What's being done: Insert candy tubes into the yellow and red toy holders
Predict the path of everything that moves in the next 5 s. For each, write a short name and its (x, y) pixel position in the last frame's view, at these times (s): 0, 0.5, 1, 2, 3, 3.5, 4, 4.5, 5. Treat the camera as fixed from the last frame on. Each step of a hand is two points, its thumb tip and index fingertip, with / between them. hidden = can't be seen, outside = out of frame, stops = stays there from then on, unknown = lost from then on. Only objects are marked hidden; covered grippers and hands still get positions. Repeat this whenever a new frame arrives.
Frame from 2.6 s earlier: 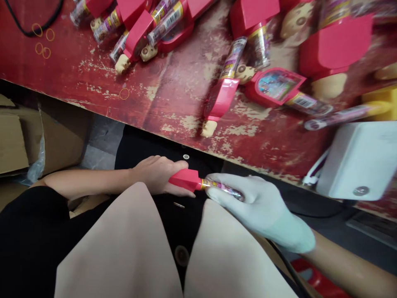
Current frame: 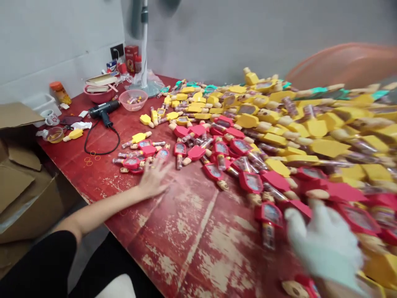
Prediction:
red toy holder: hidden hidden hidden hidden hidden (207, 211) (166, 191) (156, 179) (156, 179)
heap of red toy holders: (230, 161) (226, 159) (226, 144) (229, 144) (219, 139) (215, 136) stops
left hand: (176, 181)/(174, 160) (174, 168)/(175, 151) (180, 135)/(180, 120) (205, 181)/(210, 169) (200, 156)/(208, 148) (198, 232)/(211, 222) (188, 215)/(195, 205) (174, 203)/(184, 196) (189, 234)/(199, 222)
right hand: (286, 203)/(303, 191) (232, 224)/(252, 222) unknown

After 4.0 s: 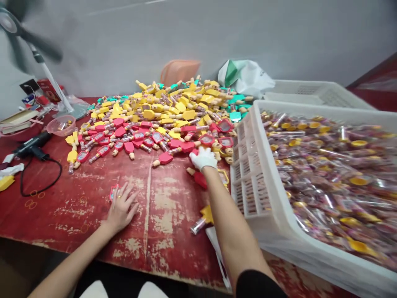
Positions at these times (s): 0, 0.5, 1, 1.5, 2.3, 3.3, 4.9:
red toy holder: hidden hidden hidden (173, 137) (183, 190) outside (192, 122)
candy tube with yellow cap: hidden hidden hidden hidden (324, 181) outside hidden
red toy holder: (115, 194) (107, 189) stops
left hand: (136, 203)/(139, 192) (125, 200)/(131, 190) (144, 217)/(148, 203) (134, 213)/(140, 205) (191, 183)/(184, 188) outside (198, 127)/(200, 125)

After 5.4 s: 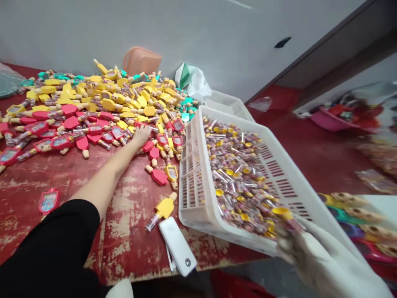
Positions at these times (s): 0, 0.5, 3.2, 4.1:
red toy holder: (147, 147) (127, 157) (121, 274) outside
candy tube with yellow cap: (289, 220) (270, 254) (178, 276) outside
left hand: (149, 136)/(151, 136) (146, 143)/(144, 139) outside/(128, 272) outside
right hand: (290, 234)/(288, 227) (258, 257)/(251, 239) (160, 281)/(166, 255) outside/(147, 297)

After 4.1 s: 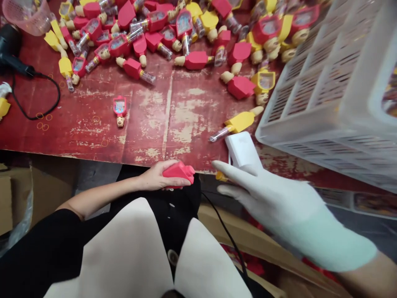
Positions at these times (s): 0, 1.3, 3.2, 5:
red toy holder: (179, 173) (179, 202) hidden hidden
candy tube with yellow cap: (225, 176) (201, 209) hidden hidden
red toy holder: (120, 108) (120, 108) (181, 135) hidden
left hand: (193, 184)/(184, 176) (190, 218)/(177, 201) (190, 126)/(185, 128) (140, 79)/(126, 53)
right hand: (220, 182)/(215, 166) (193, 210)/(196, 209) unknown

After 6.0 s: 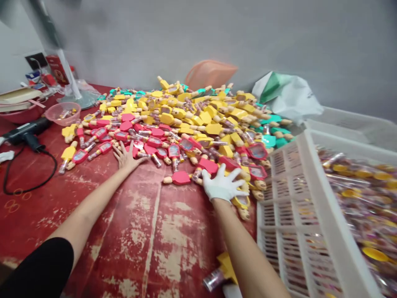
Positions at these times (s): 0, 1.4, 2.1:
heap of red toy holders: (155, 145) (139, 138) (148, 141)
left hand: (145, 157)/(128, 142) (134, 146)/(121, 137) (122, 147)/(111, 142)
right hand: (203, 168)/(221, 163) (191, 262)/(205, 239) (276, 131)/(282, 118)

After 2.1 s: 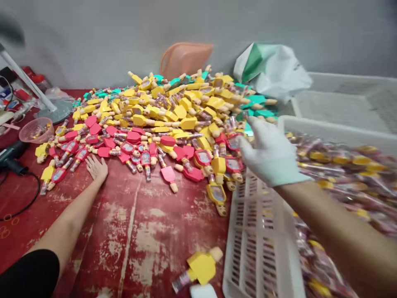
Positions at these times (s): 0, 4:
heap of red toy holders: (127, 149) outside
left hand: (102, 160)/(92, 156) outside

